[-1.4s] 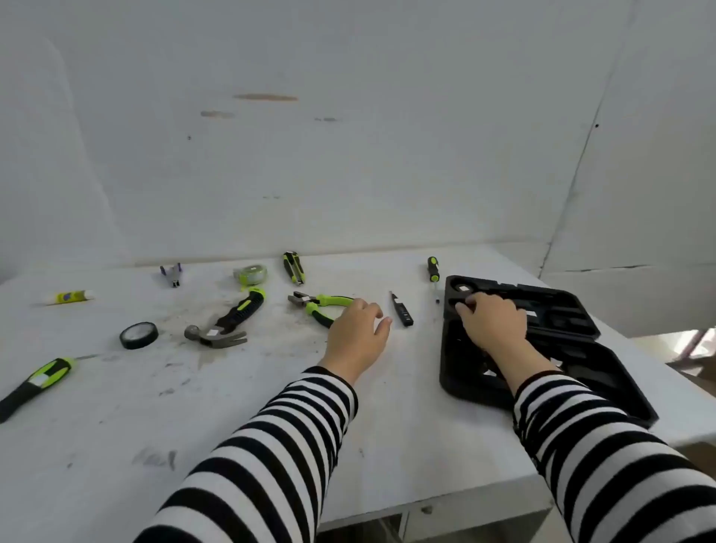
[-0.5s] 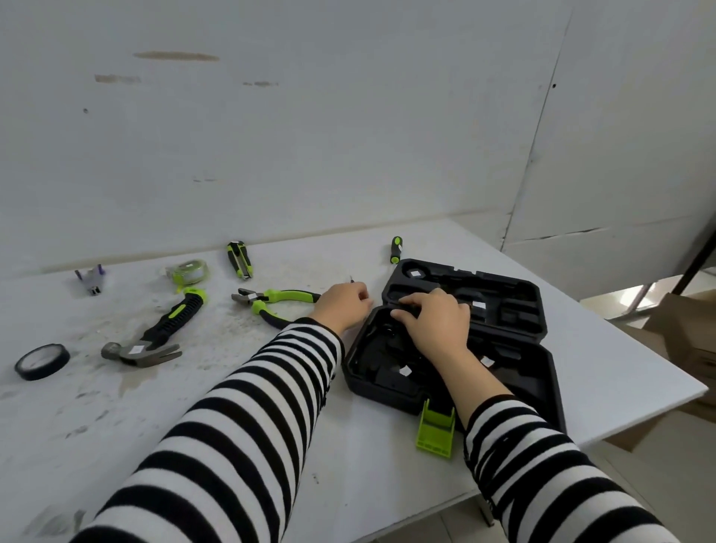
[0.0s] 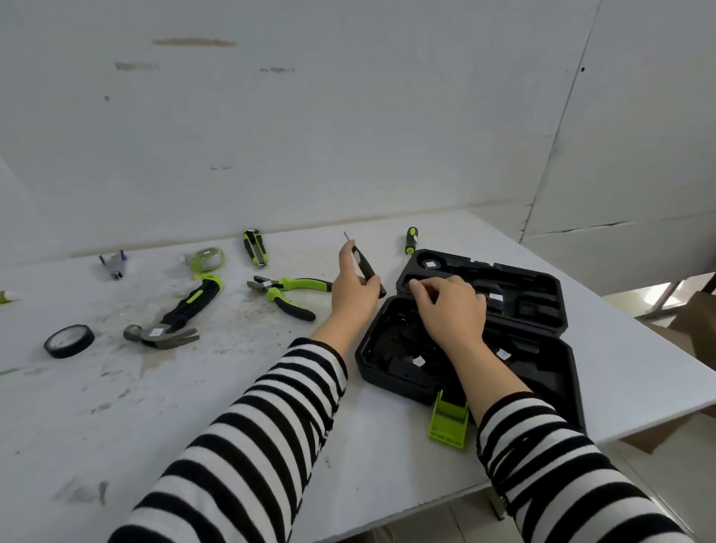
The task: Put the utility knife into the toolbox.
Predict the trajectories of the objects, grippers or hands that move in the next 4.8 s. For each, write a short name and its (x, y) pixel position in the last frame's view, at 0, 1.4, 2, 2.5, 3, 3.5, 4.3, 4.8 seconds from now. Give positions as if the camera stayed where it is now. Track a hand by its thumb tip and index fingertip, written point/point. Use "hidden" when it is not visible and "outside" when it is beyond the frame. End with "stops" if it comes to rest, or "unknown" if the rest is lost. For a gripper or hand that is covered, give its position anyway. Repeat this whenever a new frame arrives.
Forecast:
black plastic toolbox with green latch: (475, 327) (441, 325) (407, 326) stops
slim black pen-shaped utility knife: (365, 265) (398, 282) (408, 290) (402, 291) (410, 290) (418, 293) (420, 300) (418, 301)
left hand: (373, 278)/(355, 243) (356, 318)/(358, 315) (329, 294)/(308, 298) (391, 296)/(383, 285) (391, 299)/(380, 280) (389, 300)/(387, 282) (391, 303)/(402, 295) (401, 305)/(404, 293)
right hand: (415, 279)/(419, 283) (417, 295)/(418, 284) (450, 290)/(435, 281) (423, 286)/(419, 282) (437, 285)/(430, 282) (450, 278)/(452, 282) (437, 286)/(436, 291) (429, 297)/(437, 302)

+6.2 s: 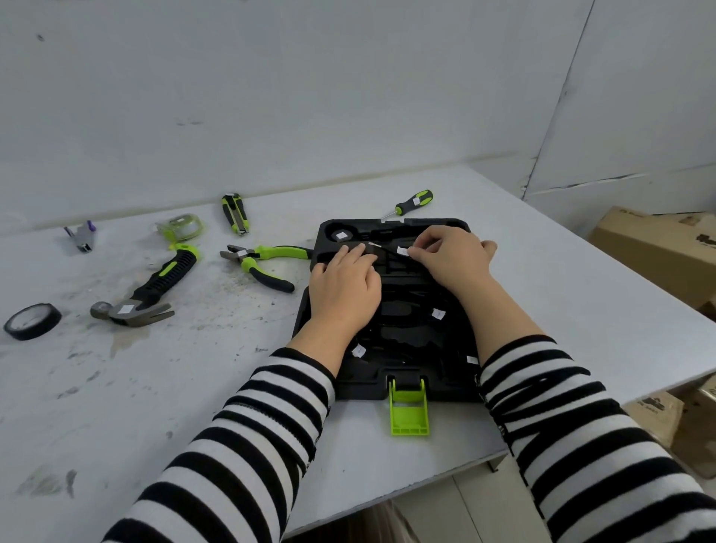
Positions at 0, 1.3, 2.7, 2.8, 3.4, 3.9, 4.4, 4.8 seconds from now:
slim black pen-shaped utility knife: (404, 253) (400, 255) (411, 247) (411, 247) (419, 248) stops
left hand: (367, 264)/(374, 248) (367, 265)/(368, 252) (365, 263)/(374, 233) (365, 264)/(376, 237) (380, 262)/(387, 242) stops
right hand: (411, 245)/(418, 249) (417, 255)/(404, 245) (441, 243)/(421, 238) (441, 243)/(423, 238) (447, 245)/(440, 235) (444, 244)/(440, 237) (477, 244)/(472, 241) (465, 245)/(460, 249)

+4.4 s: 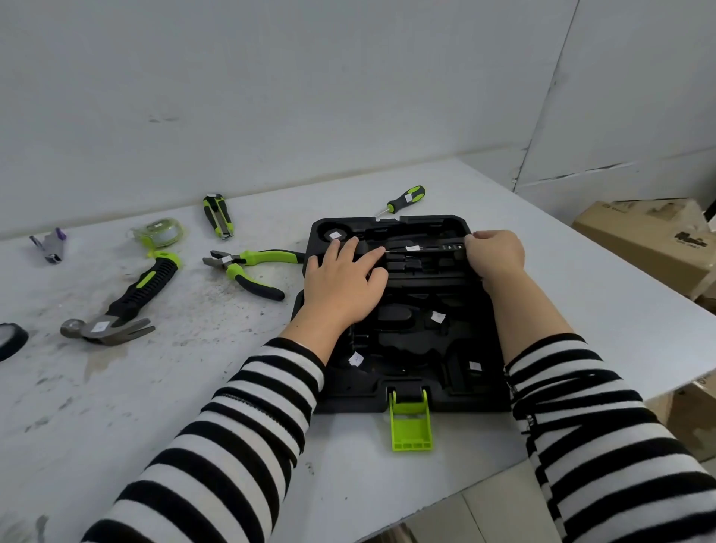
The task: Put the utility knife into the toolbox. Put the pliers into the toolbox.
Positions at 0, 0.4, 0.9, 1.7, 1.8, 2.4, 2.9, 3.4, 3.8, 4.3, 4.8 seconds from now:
black plastic toolbox with green latch: (394, 298) (393, 298) (392, 298) (386, 296) (387, 296) (388, 296) (337, 327) (258, 347) (231, 346) (231, 346) (259, 317)
slim black pen-shaped utility knife: (422, 249) (419, 249) (417, 249) (289, 255) stops
green and black pliers: (245, 265) (245, 265) (245, 265) (245, 265) (212, 264) (242, 265) (197, 245) (238, 292) (241, 305) (245, 277) (257, 297)
left hand: (376, 265)/(381, 244) (373, 265)/(379, 244) (373, 265)/(379, 244) (290, 249)/(289, 238) (279, 252)/(259, 246) (266, 278)/(219, 258) (221, 250)/(191, 264) (264, 299)/(234, 269) (267, 306)/(245, 288) (270, 282)/(252, 265) (220, 249)/(236, 270)
right hand: (474, 242)/(469, 239) (462, 244)/(457, 248) (435, 246)/(447, 248) (429, 234)/(442, 217) (428, 234)/(440, 219) (424, 238)/(444, 217) (382, 253)/(407, 238) (337, 261)/(342, 249) (308, 269)/(307, 255) (293, 253)/(287, 253) (314, 267)/(305, 264)

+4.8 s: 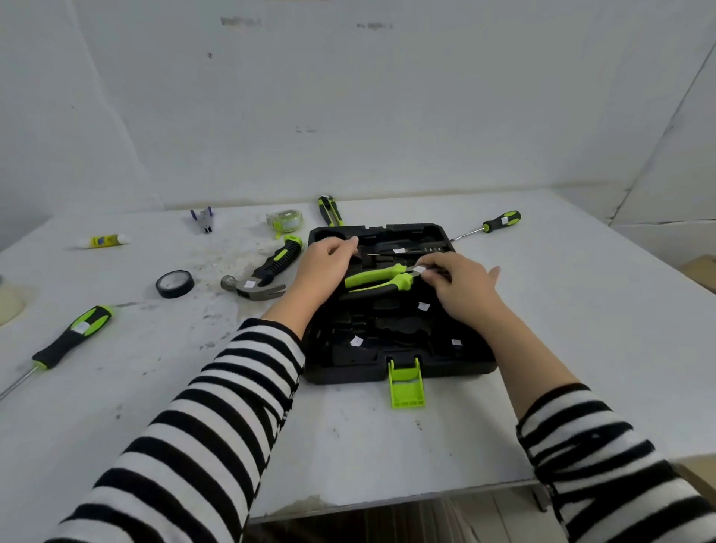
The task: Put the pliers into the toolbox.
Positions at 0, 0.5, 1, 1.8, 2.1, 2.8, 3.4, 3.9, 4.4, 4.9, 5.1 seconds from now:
green and black pliers: (387, 279) (389, 299) (402, 302) (409, 304) (409, 304) (407, 304) (408, 304) (409, 302) (407, 305) (390, 300) (380, 303)
left hand: (354, 238)/(360, 258) (381, 291)/(365, 295) (396, 290)/(381, 293) (387, 302)/(390, 268) (375, 285)/(361, 265) (381, 284)/(363, 277) (383, 288)/(362, 276) (384, 287)/(357, 273) (390, 317)/(365, 274) (388, 303)/(368, 277) (354, 266)/(359, 272)
right hand: (425, 265)/(416, 262) (423, 286)/(420, 282) (411, 285)/(425, 287) (453, 265)/(455, 262) (449, 279)/(459, 266) (438, 283)/(449, 266) (441, 282)/(441, 266) (441, 281)/(437, 261) (406, 291)/(429, 264) (408, 278)/(425, 251) (394, 279)/(395, 263)

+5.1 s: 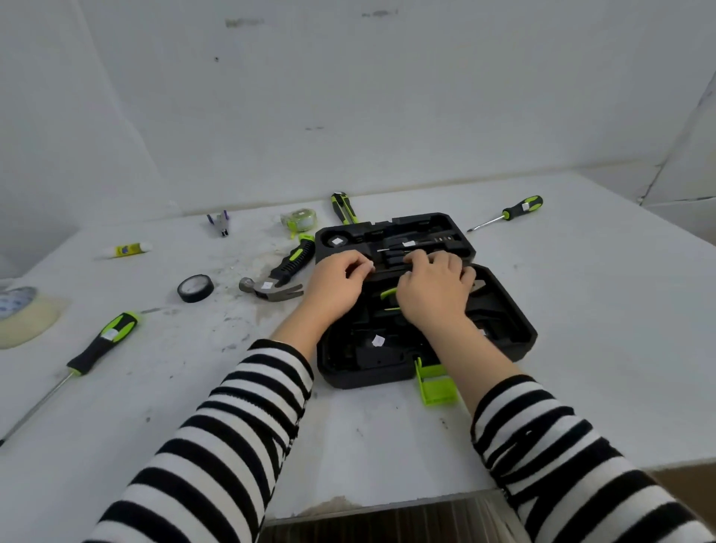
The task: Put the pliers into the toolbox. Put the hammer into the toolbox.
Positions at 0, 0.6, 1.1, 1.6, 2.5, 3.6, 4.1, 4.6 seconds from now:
black plastic toolbox with green latch: (408, 290) (407, 292) (406, 291) (403, 293) (403, 293) (353, 278) stops
claw hammer with black and green handle: (288, 266) (293, 261) (304, 243) (397, 318) (385, 330) (339, 314) stops
left hand: (370, 262)/(375, 268) (293, 279)/(282, 275) (311, 248)/(303, 237) (406, 323)/(407, 292) (353, 298)/(331, 269) (287, 279)/(277, 292) (293, 285)/(292, 267) (300, 288)/(304, 292)
right hand: (411, 274)/(411, 258) (411, 270)/(414, 264) (443, 240)/(428, 245) (473, 227)/(449, 246) (432, 274)/(449, 264) (376, 289)/(390, 269) (371, 288)/(390, 277) (379, 291)/(388, 298)

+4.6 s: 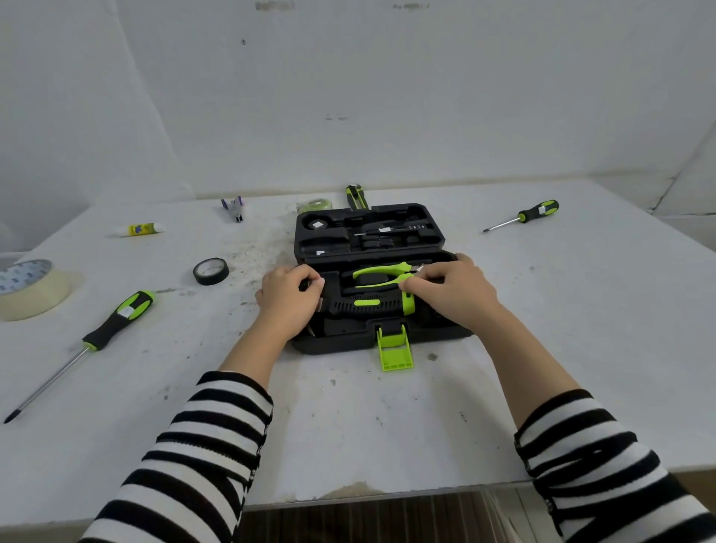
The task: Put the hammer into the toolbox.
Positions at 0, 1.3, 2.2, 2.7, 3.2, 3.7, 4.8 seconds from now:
claw hammer with black and green handle: (358, 305) (357, 305) (358, 306) (348, 283) (356, 305) stops
left hand: (319, 276)/(322, 281) (342, 280)/(313, 288) (362, 287)/(325, 285) (327, 261)/(317, 274) (334, 278)/(318, 289) (318, 278)/(322, 277) (362, 288)/(318, 274)
right hand: (401, 283)/(408, 290) (378, 302)/(378, 291) (384, 293)/(395, 302) (390, 268)/(378, 249) (398, 315)/(395, 296) (397, 315)/(394, 297) (390, 309)/(394, 304)

